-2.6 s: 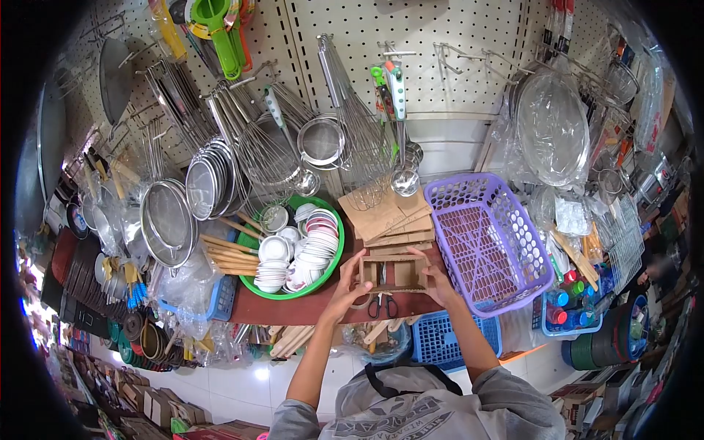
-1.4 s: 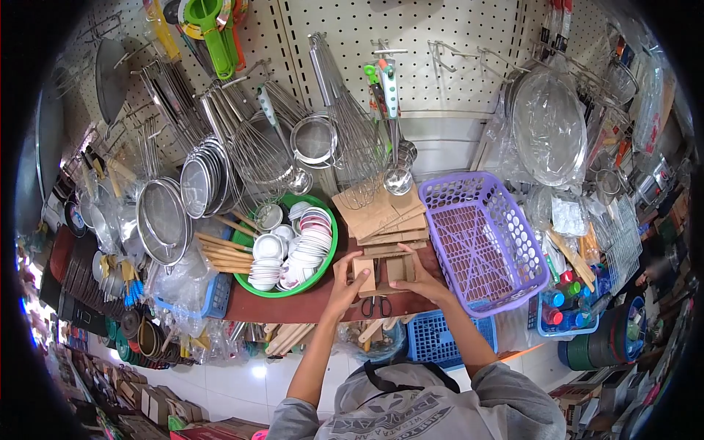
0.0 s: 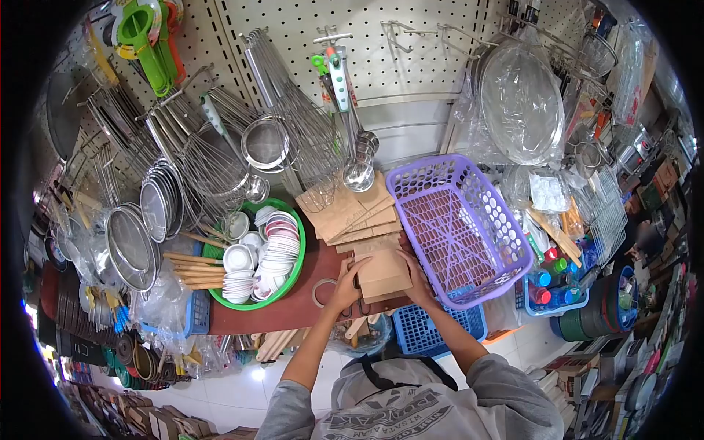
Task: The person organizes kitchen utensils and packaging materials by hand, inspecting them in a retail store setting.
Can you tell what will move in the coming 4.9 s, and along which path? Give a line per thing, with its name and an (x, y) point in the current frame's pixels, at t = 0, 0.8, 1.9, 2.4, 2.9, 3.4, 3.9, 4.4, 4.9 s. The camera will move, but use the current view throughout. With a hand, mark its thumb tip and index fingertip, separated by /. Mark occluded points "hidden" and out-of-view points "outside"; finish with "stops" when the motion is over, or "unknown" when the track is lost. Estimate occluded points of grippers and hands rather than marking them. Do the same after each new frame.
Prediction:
roll of clear tape: (326, 293) (326, 293) (320, 296) (309, 289) (298, 279) (291, 275) (289, 276) stops
left hand: (370, 289)/(370, 257) (363, 288)/(364, 257) (315, 310)/(315, 302) (312, 295)/(315, 282) (301, 285)/(297, 261) (289, 274)/(289, 255) (280, 273)/(290, 257) (278, 275)/(289, 257) (273, 271)/(288, 260)
right hand: (396, 275)/(401, 251) (391, 297)/(388, 274) (324, 311)/(325, 304) (315, 294)/(320, 300) (306, 286)/(309, 290) (299, 281)/(307, 293) (300, 284)/(304, 292) (295, 288)/(303, 297) (296, 290)/(301, 299)

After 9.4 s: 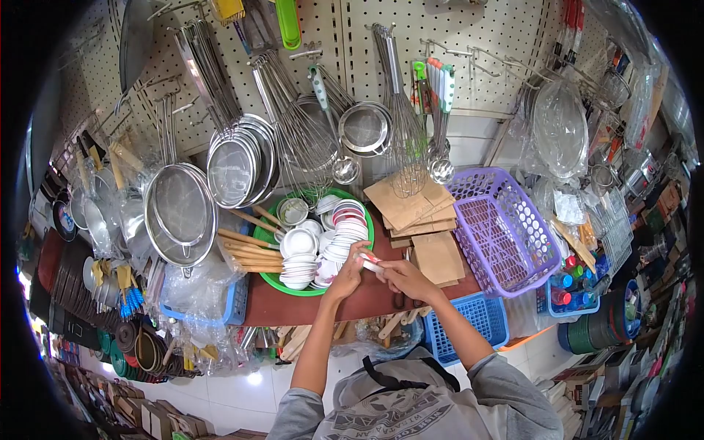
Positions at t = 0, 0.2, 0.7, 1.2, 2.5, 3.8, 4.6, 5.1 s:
left hand: (358, 256)/(370, 244) (353, 250)/(371, 246) (354, 253)/(373, 248) (351, 253)/(370, 244) (347, 246)/(368, 244) (354, 249)/(371, 246) stops

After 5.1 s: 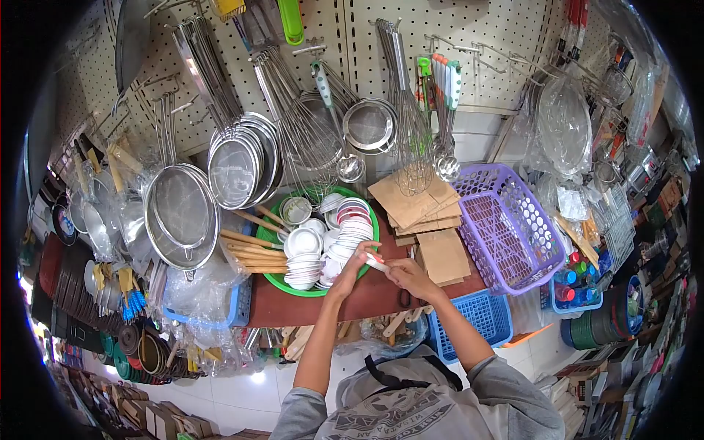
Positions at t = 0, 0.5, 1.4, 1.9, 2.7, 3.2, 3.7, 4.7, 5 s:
left hand: (362, 250)/(380, 245) (364, 252)/(380, 245) (358, 248)/(382, 249) (365, 255)/(383, 248) (360, 251)/(379, 247) (364, 255)/(377, 250) (362, 252)/(376, 253) (359, 245)/(376, 260) (360, 246)/(375, 261)

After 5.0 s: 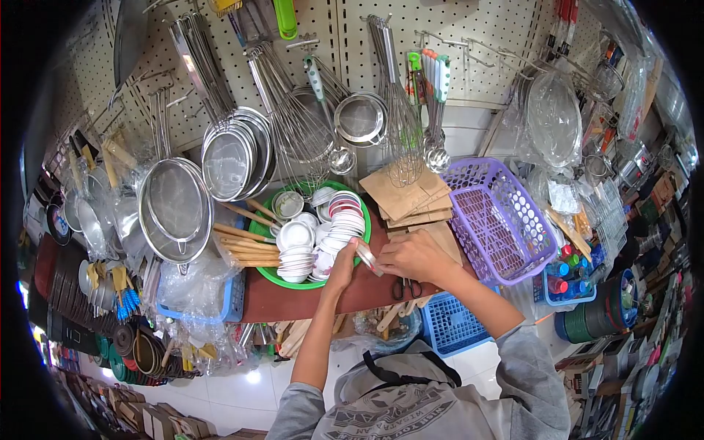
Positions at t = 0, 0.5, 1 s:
roll of clear tape: (366, 255) (379, 262) (421, 266)
left hand: (352, 238)/(367, 252) (369, 237)/(372, 249) (429, 281)/(427, 273)
right hand: (383, 267)/(386, 265) (396, 262)/(397, 255) (433, 261)/(433, 253)

